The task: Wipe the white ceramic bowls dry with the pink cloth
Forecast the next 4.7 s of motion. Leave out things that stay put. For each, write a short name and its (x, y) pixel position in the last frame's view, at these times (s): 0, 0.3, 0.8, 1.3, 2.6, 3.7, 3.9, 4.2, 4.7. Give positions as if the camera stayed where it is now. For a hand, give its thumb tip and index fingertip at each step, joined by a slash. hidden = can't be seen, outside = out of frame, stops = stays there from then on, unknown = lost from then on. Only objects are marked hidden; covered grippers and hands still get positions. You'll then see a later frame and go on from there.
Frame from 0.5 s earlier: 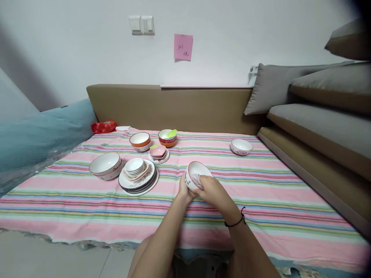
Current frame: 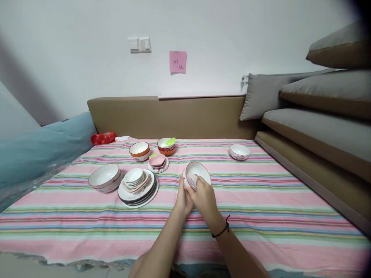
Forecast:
white ceramic bowl with red rim and floral pattern: (197, 177) (194, 176) (188, 176) (184, 177) (190, 175) stops
pale pink cloth: (193, 181) (184, 192) (192, 162) (184, 182) (195, 176) (227, 161) (199, 165) (192, 173) (192, 176)
right hand: (190, 184)/(191, 177) (180, 183)/(181, 181) (200, 170)/(187, 158) (177, 193)/(171, 185) (188, 188)/(179, 177) (229, 160)/(228, 155) (200, 171)/(197, 161) (188, 178)/(185, 168) (192, 168)/(188, 168)

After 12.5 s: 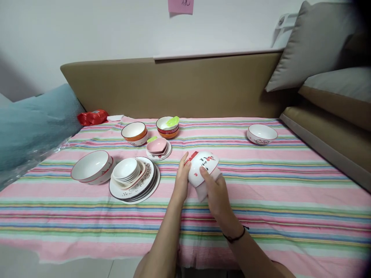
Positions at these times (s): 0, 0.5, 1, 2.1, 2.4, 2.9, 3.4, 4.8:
white ceramic bowl with red rim and floral pattern: (202, 168) (196, 167) (191, 167) (205, 166) (189, 168) (198, 159) (199, 170) (193, 168)
pale pink cloth: (206, 185) (192, 175) (187, 178) (207, 182) (195, 176) (212, 170) (200, 188) (197, 178)
right hand: (199, 167)/(196, 166) (172, 204)/(173, 177) (178, 180)/(176, 174) (200, 166)/(195, 168) (182, 189)/(178, 176) (197, 169)/(193, 162) (203, 166)/(196, 165) (182, 187)/(178, 173)

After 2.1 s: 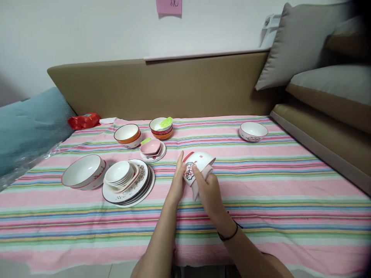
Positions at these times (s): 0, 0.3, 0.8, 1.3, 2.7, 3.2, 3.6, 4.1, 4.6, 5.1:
white ceramic bowl with red rim and floral pattern: (198, 166) (183, 168) (191, 160) (192, 170) (186, 168) (195, 165) (183, 169) (194, 160) (186, 171) (195, 160)
pale pink cloth: (199, 181) (189, 177) (204, 170) (193, 188) (190, 178) (203, 179) (184, 179) (202, 170) (187, 193) (199, 170)
left hand: (183, 161)/(186, 153) (168, 161)/(182, 158) (171, 159)/(178, 153) (187, 166)/(185, 156) (172, 161)/(183, 161) (179, 160)/(184, 157) (170, 160)/(178, 156) (170, 159)/(179, 157) (176, 162)/(180, 157) (172, 160)/(187, 162)
right hand: (192, 167)/(188, 168) (176, 190)/(172, 177) (189, 170)/(186, 162) (195, 166)/(189, 165) (176, 188)/(172, 174) (196, 166)/(191, 165) (175, 183)/(170, 172) (190, 169)/(185, 166) (185, 172)/(176, 172) (186, 180)/(182, 170)

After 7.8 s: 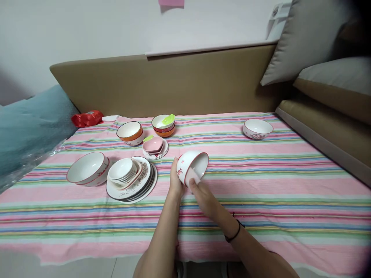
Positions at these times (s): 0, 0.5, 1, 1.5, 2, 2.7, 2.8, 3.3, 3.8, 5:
white ceramic bowl with red rim and floral pattern: (192, 168) (202, 161) (192, 165) (202, 163) (189, 165) (193, 166) (195, 167) (193, 163) (199, 166) (192, 163)
pale pink cloth: (192, 177) (215, 169) (190, 177) (214, 169) (188, 175) (192, 179) (198, 184) (199, 171) (205, 180) (200, 172)
left hand: (179, 156)/(187, 157) (185, 158)/(189, 154) (179, 157)/(189, 156) (189, 161)/(184, 154) (173, 159)/(189, 158) (178, 157)/(189, 155) (185, 160)/(187, 155) (173, 158)/(191, 159) (193, 163)/(187, 154) (179, 156)/(186, 150)
right hand: (185, 181)/(179, 171) (202, 166)/(200, 158) (183, 181)/(180, 168) (201, 167)/(199, 160) (191, 184)/(179, 172) (182, 186)/(178, 173) (189, 175)/(185, 170) (189, 183)/(183, 170) (206, 159)/(198, 158) (197, 167)/(187, 161)

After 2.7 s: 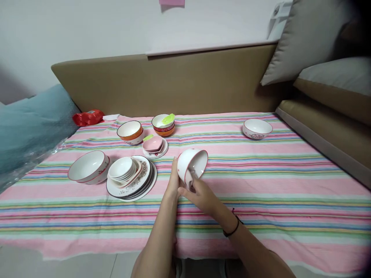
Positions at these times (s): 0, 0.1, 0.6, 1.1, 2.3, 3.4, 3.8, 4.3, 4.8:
white ceramic bowl with red rim and floral pattern: (192, 165) (194, 166) (192, 163) (198, 165) (191, 162) (197, 163) (190, 166) (201, 157) (194, 164)
pale pink cloth: (190, 178) (196, 183) (197, 170) (203, 179) (198, 172) (207, 172) (188, 176) (208, 168) (203, 176)
left hand: (177, 156)/(188, 154) (184, 159)/(186, 154) (172, 157)/(190, 159) (192, 163)/(186, 154) (178, 155)/(185, 150) (185, 159)/(189, 153) (175, 156)/(184, 155) (185, 158)/(191, 155) (181, 156)/(184, 151)
right hand: (181, 185)/(177, 172) (188, 174)/(184, 169) (188, 182)/(181, 169) (204, 159)/(197, 157) (196, 166)/(186, 161) (199, 165)/(193, 160) (178, 182)/(176, 168) (198, 168)/(192, 162) (201, 164)/(190, 160)

